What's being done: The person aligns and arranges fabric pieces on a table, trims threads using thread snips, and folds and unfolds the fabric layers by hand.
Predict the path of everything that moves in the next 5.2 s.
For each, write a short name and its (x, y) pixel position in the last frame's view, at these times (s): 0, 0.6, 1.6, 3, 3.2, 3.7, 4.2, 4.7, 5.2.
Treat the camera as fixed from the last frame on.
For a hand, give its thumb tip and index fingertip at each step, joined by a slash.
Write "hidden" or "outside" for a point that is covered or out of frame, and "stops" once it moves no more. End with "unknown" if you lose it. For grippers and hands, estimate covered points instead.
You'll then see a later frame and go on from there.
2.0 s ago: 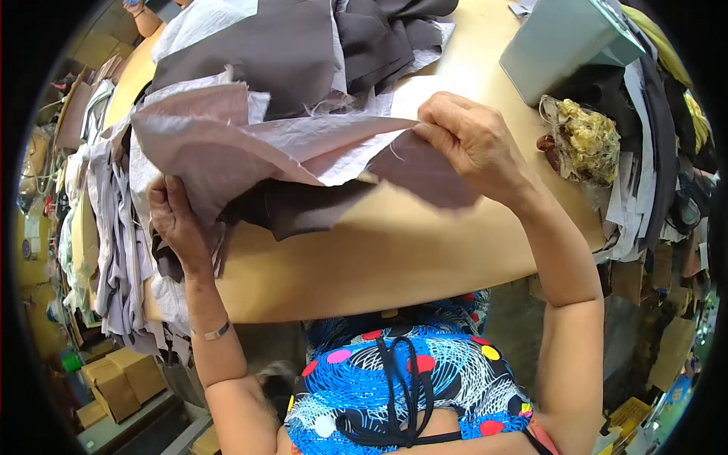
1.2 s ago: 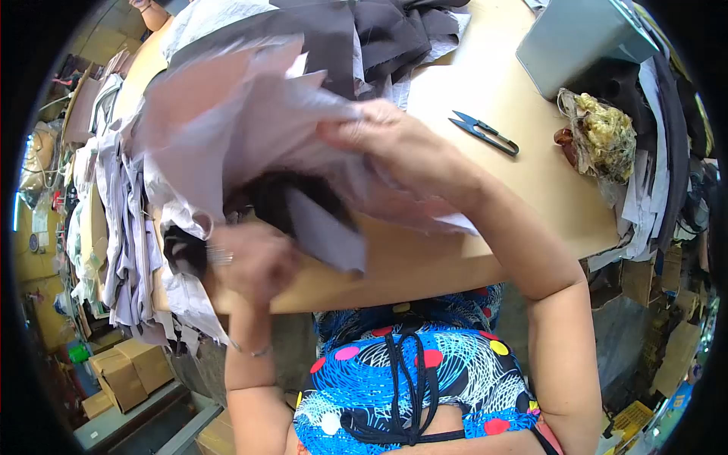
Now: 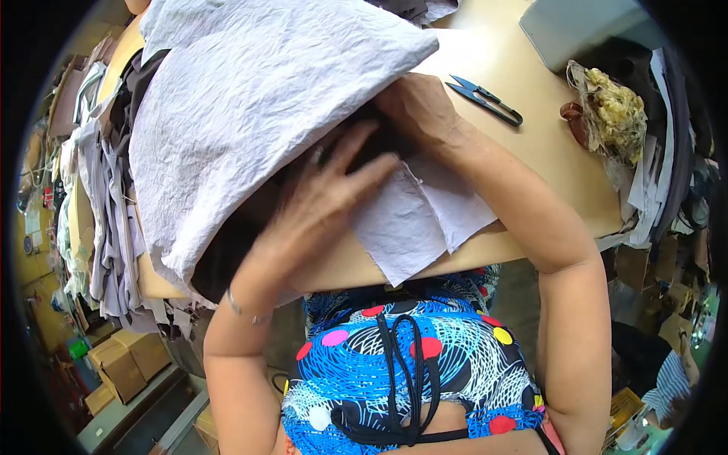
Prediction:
lavender fabric piece with dark lining: (262, 102) (270, 61) (311, 70) (328, 68) (330, 68) (332, 66) (337, 66) (331, 69) (329, 68)
left hand: (362, 183)/(389, 162) (209, 141)/(218, 107) (414, 205)/(439, 186) (435, 214)/(469, 190) (433, 217)/(471, 195) (431, 212)/(471, 190) (430, 209)/(472, 190) (429, 208)/(468, 190) (469, 200)/(468, 195)
right hand: (372, 95)/(372, 87) (364, 72)/(369, 63) (481, 122)/(456, 86) (491, 197)/(490, 191) (492, 195)/(490, 191) (492, 206)/(493, 196) (483, 209)/(491, 199) (492, 199)/(491, 196) (493, 199)/(495, 197)

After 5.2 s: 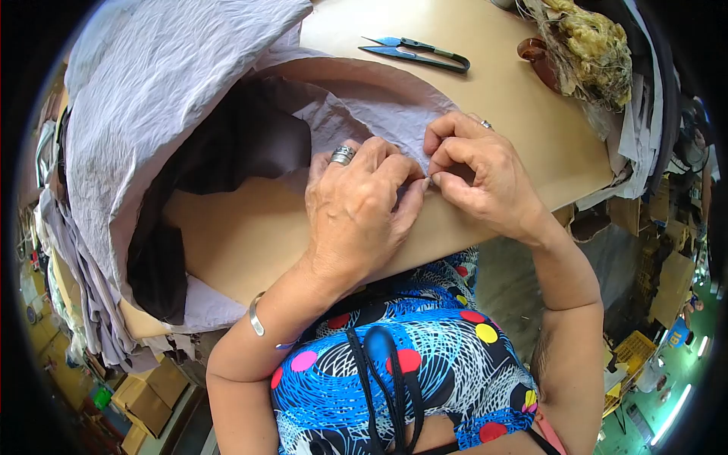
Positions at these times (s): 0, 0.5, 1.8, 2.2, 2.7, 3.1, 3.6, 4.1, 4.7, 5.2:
lavender fabric piece with dark lining: (205, 77) (203, 78) (200, 84) (200, 80) (198, 87) (200, 85) (199, 88) (196, 95) stops
blue and black thread snips: (419, 55) (419, 55) (419, 55) (409, 57) (454, 176) (454, 179) (422, 165) (379, 133) (361, 117) hidden
left hand: (412, 182)/(409, 176) (413, 186)/(408, 182) (394, 213)/(414, 185) (396, 213)/(420, 188) (401, 219)/(422, 185) (402, 218)/(424, 185) (404, 225)/(422, 183) (404, 237)/(414, 216) (408, 239)/(416, 212) (414, 242)/(440, 197)
right hand: (442, 175)/(445, 173) (444, 179)/(445, 170) (424, 161)/(435, 158) (422, 66)/(407, 35) (471, 189)/(446, 149) (473, 197)/(453, 158) (450, 188)/(426, 146) (406, 156)/(385, 114) (392, 126)/(357, 97) (317, 92)/(314, 84)

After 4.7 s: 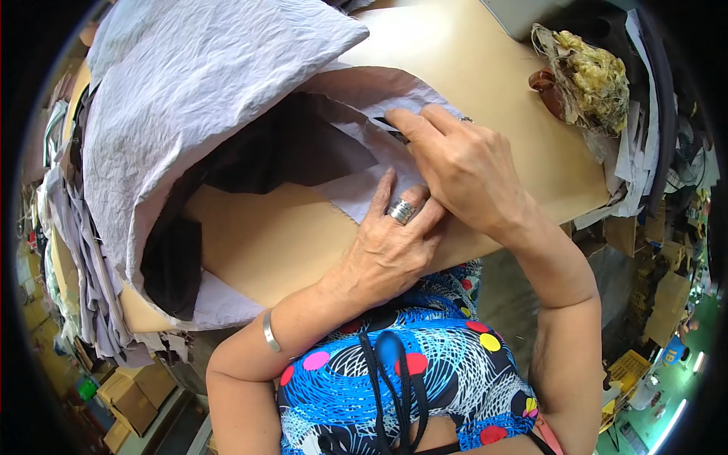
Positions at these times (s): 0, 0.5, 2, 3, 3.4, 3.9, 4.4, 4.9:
lavender fabric piece with dark lining: (233, 91) (233, 97) (253, 74) stops
blue and black thread snips: (398, 133) hidden (471, 78) stops
left hand: (425, 247)/(434, 223) (430, 250)/(457, 210) (418, 233)/(442, 202) (416, 220)/(446, 186) (421, 227)/(448, 195) (425, 225)/(450, 194) (426, 231)/(455, 198) (434, 228)/(458, 189)
right hand: (421, 144)/(395, 115) (358, 106)/(356, 98) (469, 203)/(473, 192) (469, 194)/(471, 186) (463, 147)/(459, 103) (474, 138)/(464, 98) (471, 138)/(458, 112) (471, 139)/(459, 116)

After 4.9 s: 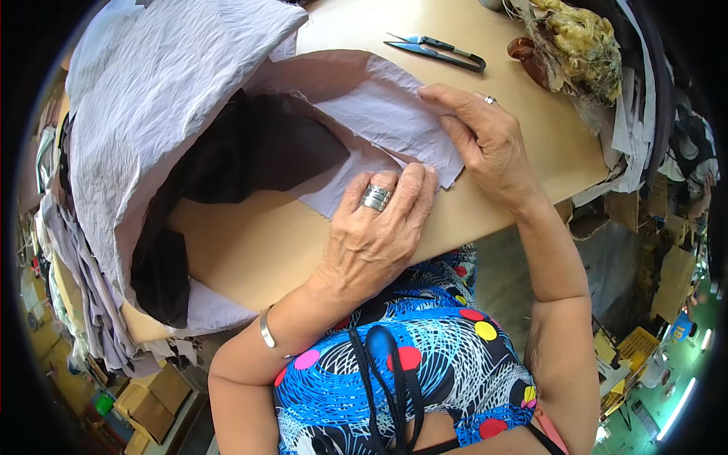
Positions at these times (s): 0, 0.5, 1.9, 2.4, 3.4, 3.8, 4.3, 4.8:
left hand: (412, 216)/(433, 173) (395, 229)/(408, 188) (388, 206)/(419, 169) (366, 204)/(386, 169) (365, 197)/(380, 166) (366, 185)/(382, 146) (376, 199)/(422, 165) (354, 195)/(374, 163)
right hand: (444, 117)/(427, 93) (428, 100)/(396, 59) (420, 103)/(389, 64) (404, 93)/(361, 46) (390, 86)/(347, 38) (397, 86)/(354, 38) (395, 88)/(354, 44) (391, 89)/(344, 43)

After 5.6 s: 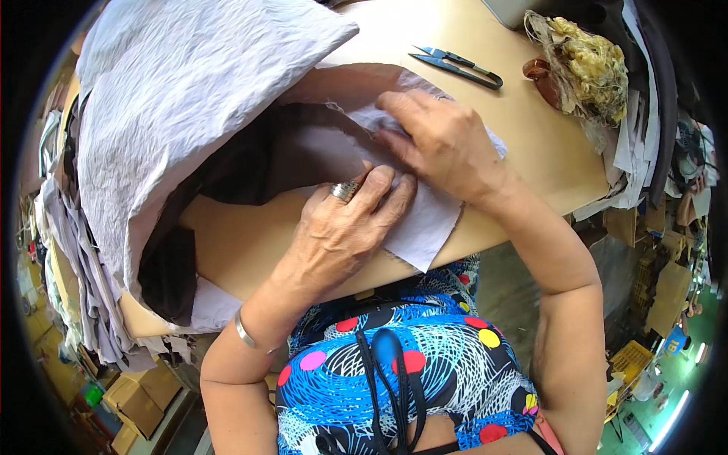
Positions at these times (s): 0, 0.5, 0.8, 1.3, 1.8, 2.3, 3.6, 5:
lavender fabric piece with dark lining: (230, 91) (226, 92) (229, 91) (227, 90) (225, 93) (230, 88) (238, 81) (241, 80)
blue and black thread snips: (458, 67) (443, 60) (415, 140) (369, 120) (382, 97) (396, 75) (467, 68) (467, 68)
left hand: (380, 210)/(404, 181) (377, 203)/(407, 164) (380, 201)/(409, 159) (383, 207)/(404, 169) (387, 208)/(408, 174) (375, 208)/(406, 174) (373, 197)/(393, 178) (417, 166)/(419, 160)
right hand: (393, 132)/(387, 109) (453, 70)/(441, 48) (432, 150)/(425, 136) (373, 146)/(389, 121) (352, 106)/(324, 86) (398, 78)/(392, 64) (422, 91)/(393, 51) (434, 106)/(402, 63)

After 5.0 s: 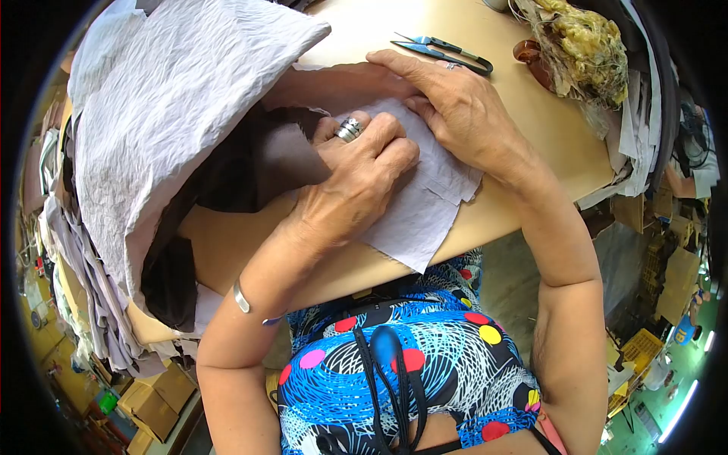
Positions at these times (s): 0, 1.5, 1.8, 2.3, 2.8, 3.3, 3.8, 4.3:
left hand: (403, 162)/(404, 156) (361, 186)/(391, 161) (364, 183)/(396, 157) (365, 191)/(409, 168) (359, 187)/(375, 162) (354, 172)/(386, 149) (369, 164)/(381, 152) (365, 169)/(382, 151)
right hand: (419, 98)/(379, 55) (421, 105)/(373, 41) (417, 100)/(375, 43) (416, 106)/(377, 51) (399, 97)/(355, 35) (404, 100)/(361, 44) (425, 186)/(411, 167) (423, 222)/(405, 207)

